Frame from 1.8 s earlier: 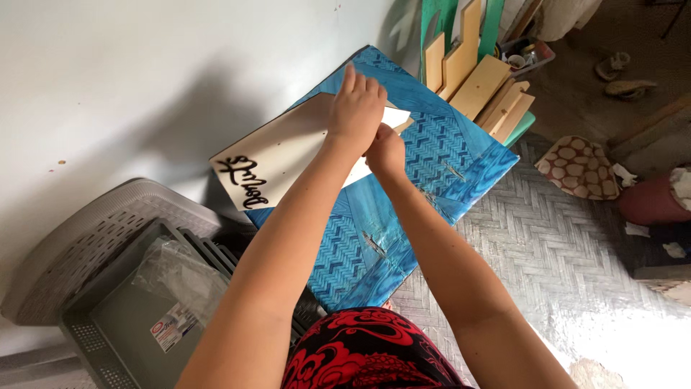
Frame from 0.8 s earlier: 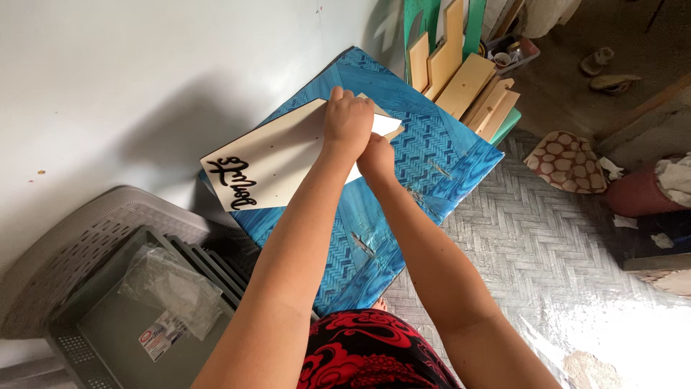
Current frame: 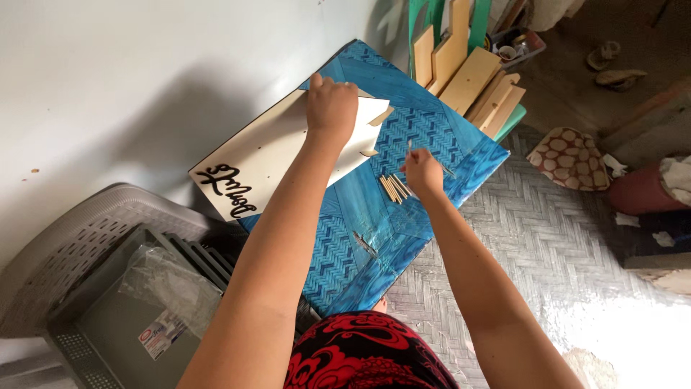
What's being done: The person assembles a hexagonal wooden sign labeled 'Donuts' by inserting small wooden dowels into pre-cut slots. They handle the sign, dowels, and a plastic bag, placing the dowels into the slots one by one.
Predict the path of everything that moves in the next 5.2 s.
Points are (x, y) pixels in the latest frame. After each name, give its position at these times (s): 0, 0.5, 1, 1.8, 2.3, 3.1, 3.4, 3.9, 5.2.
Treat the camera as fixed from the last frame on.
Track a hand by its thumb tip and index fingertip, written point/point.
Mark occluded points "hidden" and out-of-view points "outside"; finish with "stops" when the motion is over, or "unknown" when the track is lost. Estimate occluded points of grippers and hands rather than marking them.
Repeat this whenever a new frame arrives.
slotted rectangular wooden stand piece: (375, 105) (375, 105) (375, 105) (365, 107) (375, 110) (419, 116) (424, 150) (416, 163) (411, 164)
small wooden dowel: (409, 149) (400, 180) hidden hidden hidden hidden hidden hidden hidden
left hand: (346, 92)/(347, 96) (341, 98)/(343, 102) (339, 103)/(341, 107) (345, 112)/(347, 119) (347, 117)/(349, 123) (347, 114)/(348, 122) (343, 110)/(344, 117) (340, 106)/(341, 113) (331, 111)/(332, 118)
right hand: (409, 156)/(408, 157) (404, 182)/(405, 179) (396, 127)/(391, 131) (392, 125)/(393, 127) (402, 123)/(405, 127) (443, 136)/(444, 135) (443, 167)/(444, 166) (435, 183)/(434, 185) (378, 154)/(377, 159)

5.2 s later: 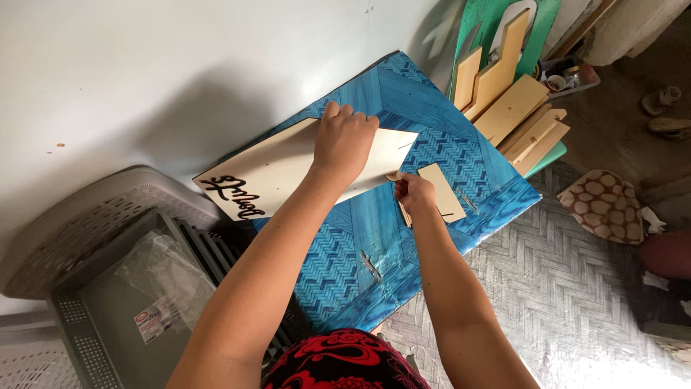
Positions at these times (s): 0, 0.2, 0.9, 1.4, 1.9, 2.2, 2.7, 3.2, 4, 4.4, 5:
hexagonal wooden 'Donuts' sign: (302, 165) (302, 163) (299, 164) (301, 165) (302, 164) (298, 166) (310, 161) (339, 112) (357, 139) (352, 152) (352, 160)
slotted rectangular wooden stand piece: (394, 176) (394, 178) (434, 171) (452, 188) (444, 185) stops
left hand: (362, 130)/(363, 138) (362, 130)/(364, 136) (364, 130)/(365, 137) (364, 131)/(366, 136) (366, 137)/(370, 142) (364, 143)/(366, 147) (347, 154)/(354, 122) (274, 160)/(246, 128) (298, 211)/(293, 199) (284, 209)/(278, 198) (274, 211)/(271, 200)
right hand: (402, 173)/(401, 178) (402, 175)/(402, 179) (454, 184)/(450, 184) (477, 206)/(474, 208) (432, 174)/(447, 156) (390, 157)/(393, 132) (385, 150)/(389, 140) (416, 158)/(416, 155) (397, 198)/(397, 190) (384, 199)/(373, 192) (380, 203)/(375, 198)

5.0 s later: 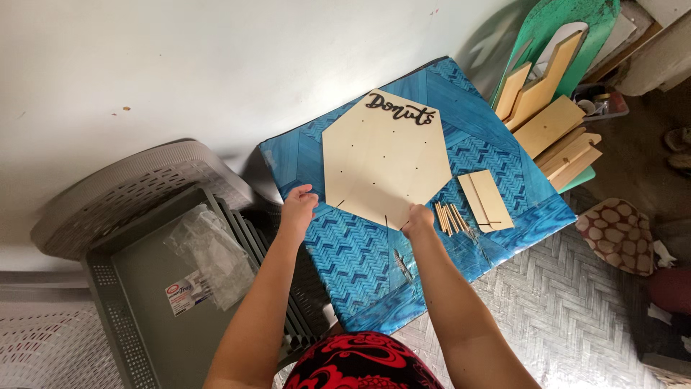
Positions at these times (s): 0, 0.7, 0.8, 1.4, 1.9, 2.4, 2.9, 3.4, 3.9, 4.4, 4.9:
clear plastic bag: (213, 253) (213, 253) (213, 253) (213, 253) (186, 257) (190, 247) (233, 198) (310, 188) (345, 195) (367, 252) (368, 247)
left hand: (314, 198)/(311, 187) (290, 195)/(287, 184) (279, 196)/(276, 184) (157, 240)/(150, 230) (171, 269)/(155, 264) (155, 250)/(146, 248) (205, 215)/(205, 199) (295, 189)/(300, 183) (310, 197)/(288, 175) (349, 218)/(352, 190) (350, 206)/(360, 197)
right hand: (411, 203)/(406, 198) (400, 188)/(403, 189) (382, 182)/(387, 176) (217, 211)/(217, 204) (190, 247)/(184, 244) (207, 232)/(195, 223) (268, 191)/(260, 179) (316, 204)/(333, 177) (408, 192)/(397, 191) (408, 199)/(398, 205) (468, 194)/(474, 186)

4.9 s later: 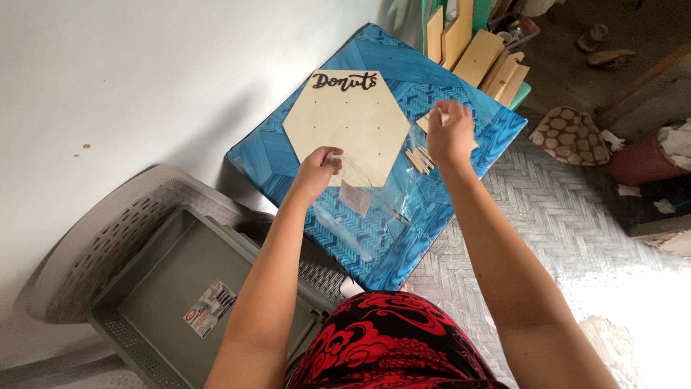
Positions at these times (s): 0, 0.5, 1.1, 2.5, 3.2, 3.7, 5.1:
slotted rectangular wooden stand piece: (443, 129) (443, 129) (443, 129) (443, 129) (443, 129) (449, 134) (387, 129)
clear plastic bag: (365, 197) (369, 197) (350, 145) (393, 129) (373, 119) (370, 112) (392, 127)
left hand: (336, 163)/(342, 154) (354, 157)/(357, 157) (373, 161)/(365, 149) (388, 163)/(397, 126) (373, 149)/(381, 113) (374, 143)/(386, 122) (396, 157)/(403, 120)
right hand: (431, 109)/(433, 101) (369, 175)/(377, 140) (389, 152)/(382, 144) (398, 156)/(401, 140) (439, 141)/(442, 138) (462, 154)/(479, 145) (395, 141)/(387, 142)

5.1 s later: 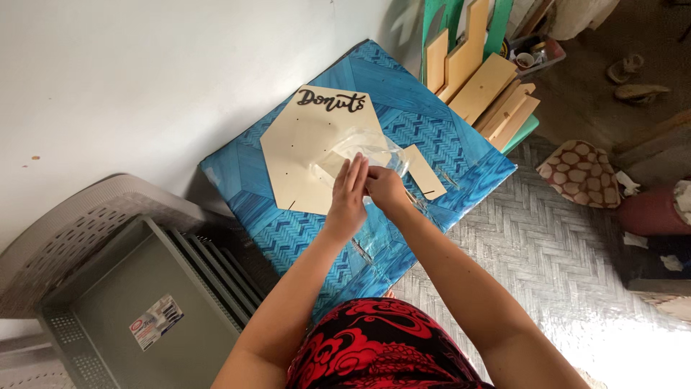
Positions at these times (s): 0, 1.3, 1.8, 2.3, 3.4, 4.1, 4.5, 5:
slotted rectangular wooden stand piece: (424, 173) (424, 173) (419, 171) (427, 149) (363, 171) (331, 173) (321, 167) (315, 162)
slotted rectangular wooden stand piece: (362, 157) (345, 137) (332, 139) (333, 144) (296, 169) (311, 183) (304, 180) (304, 171)
clear plastic bag: (358, 162) (352, 143) (346, 141) (350, 143) (312, 158) (321, 177) (317, 171) (318, 163)
left hand: (358, 195)/(366, 160) (339, 169)/(345, 132) (344, 172)/(344, 128) (349, 172)/(350, 131) (329, 188)/(315, 148) (346, 212)/(341, 169) (342, 211)/(336, 167) (339, 198)/(334, 155)
right hand: (361, 177)/(355, 175) (431, 170)/(434, 164) (427, 194)/(440, 188) (462, 164)/(460, 162) (393, 172)/(391, 168) (348, 167)/(350, 173) (340, 169)/(341, 175) (352, 170)/(350, 162)

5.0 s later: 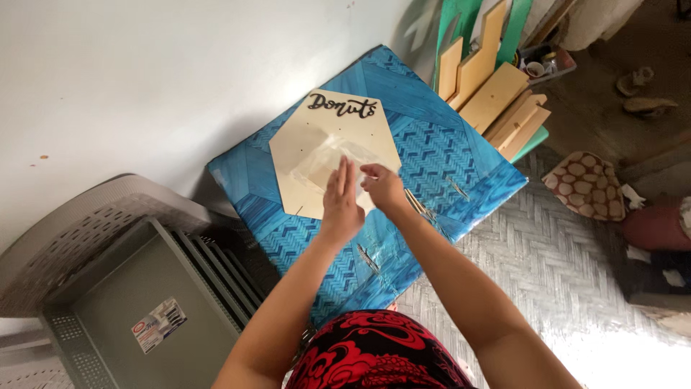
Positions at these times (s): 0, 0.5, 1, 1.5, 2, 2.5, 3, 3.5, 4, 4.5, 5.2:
slotted rectangular wooden stand piece: (329, 168) (341, 151) (340, 151) (342, 152) (336, 158) (337, 160) (340, 154) stops
slotted rectangular wooden stand piece: (317, 176) (322, 163) (321, 163) (321, 162) (318, 167) stops
clear plastic bag: (333, 169) (345, 157) (345, 154) (346, 155) (337, 160) (335, 162) (343, 158) stops
small wooden dowel: hidden (414, 200) (411, 196) (408, 165) (354, 168) hidden hidden hidden hidden hidden hidden
small wooden dowel: hidden hidden hidden hidden hidden hidden (408, 201) (405, 200) (411, 188) (382, 161) hidden
left hand: (352, 205)/(349, 162) (353, 185)/(343, 141) (353, 184)/(342, 139) (354, 187)/(344, 141) (351, 192)/(342, 146) (349, 193)/(339, 147) (351, 187)/(340, 141) stops
right hand: (365, 176)/(363, 168) (426, 196)/(426, 195) (418, 204)/(422, 207) (419, 179)/(422, 179) (370, 170)/(369, 168) (372, 164)/(373, 160) (419, 198)/(419, 196) (411, 212)/(413, 209) (423, 199)/(425, 199) (399, 169)/(401, 167) (388, 163)/(390, 161)

